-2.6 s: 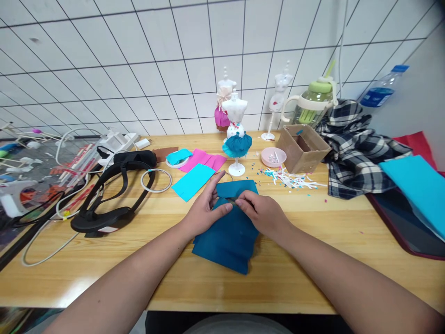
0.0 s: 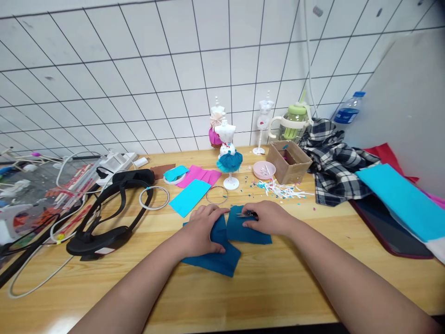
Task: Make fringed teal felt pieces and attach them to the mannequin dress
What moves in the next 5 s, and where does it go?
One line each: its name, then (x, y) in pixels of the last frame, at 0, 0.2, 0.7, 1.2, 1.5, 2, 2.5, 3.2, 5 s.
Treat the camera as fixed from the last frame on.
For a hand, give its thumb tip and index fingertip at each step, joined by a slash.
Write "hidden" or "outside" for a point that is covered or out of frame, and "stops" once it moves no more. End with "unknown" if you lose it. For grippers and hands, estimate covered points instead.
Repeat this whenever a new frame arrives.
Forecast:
large teal felt sheet: (214, 255) (200, 249) (175, 200) stops
medium teal felt piece: (247, 228) (248, 228) (234, 222) (231, 211) (239, 233) (240, 229) (209, 192) (216, 196) (220, 197)
black thread snips: (248, 215) (250, 213) (242, 218) (254, 198) (248, 204) (254, 198) (245, 219) (239, 232) (237, 227)
left hand: (223, 253)/(229, 214) (213, 240)/(210, 228) (217, 217)/(219, 201) (226, 217)/(229, 204) (225, 209)/(230, 215) (230, 239)/(246, 223) (215, 204)/(211, 185) (221, 209)/(217, 190) (223, 212)/(219, 194)
right hand: (246, 223)/(244, 215) (248, 219)/(245, 210) (244, 217)/(236, 216) (240, 200)/(241, 195) (237, 207)/(240, 209) (241, 202)/(243, 204) (240, 201)/(238, 214) (230, 215)/(232, 227) (229, 216)/(231, 226)

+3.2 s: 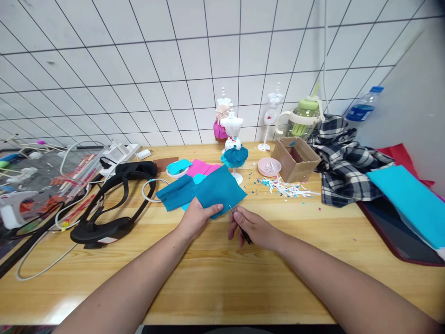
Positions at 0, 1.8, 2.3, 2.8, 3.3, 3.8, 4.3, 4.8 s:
black thread snips: (241, 228) (239, 224) (241, 224) (240, 224) (240, 224) (241, 223) (238, 219) (234, 213)
left hand: (224, 205)/(221, 185) (226, 207)/(222, 189) (229, 209)/(225, 193) (228, 209)/(223, 192) (227, 207)/(223, 190) (231, 212)/(227, 195) (232, 213)/(229, 196) (227, 204)/(225, 192)

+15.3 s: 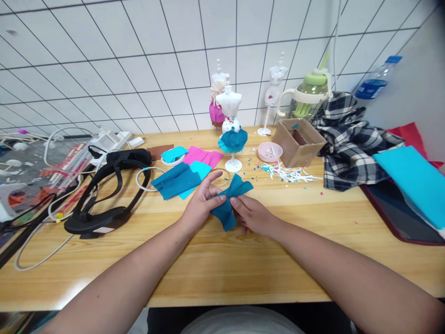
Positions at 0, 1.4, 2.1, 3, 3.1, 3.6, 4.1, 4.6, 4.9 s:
medium teal felt piece: (227, 205) (224, 220) hidden (193, 172) stops
small teal felt piece: hidden hidden (227, 198) (219, 190) (221, 195) (228, 196) (231, 200) (228, 202) (231, 197)
black thread snips: (230, 199) (229, 198) (243, 197) (250, 199) (252, 200) (279, 193) stops
right hand: (230, 199)/(232, 211) (227, 199)/(233, 212) (237, 204)/(238, 200) (249, 204)/(249, 199) (248, 205)/(251, 197) (241, 205)/(232, 205) (246, 205)/(251, 205) (240, 214)/(236, 212) (243, 212)/(237, 207)

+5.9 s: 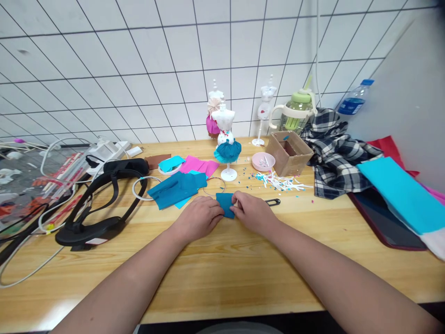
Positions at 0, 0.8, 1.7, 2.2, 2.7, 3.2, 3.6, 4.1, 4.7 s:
left hand: (224, 215)/(224, 219) (223, 216)/(227, 212) (222, 217)/(225, 218) (223, 219)/(226, 212) (222, 211)/(227, 203) (222, 212)/(224, 209) (223, 213)/(218, 208) (222, 204)/(227, 202) (227, 205)/(221, 212)
right hand: (232, 211)/(234, 206) (233, 215)/(226, 207) (231, 214)/(229, 204) (233, 215)/(227, 213) (232, 210)/(231, 204) (230, 211)/(230, 203) (231, 214)/(230, 206) (233, 210)/(227, 196) (232, 202)/(230, 193)

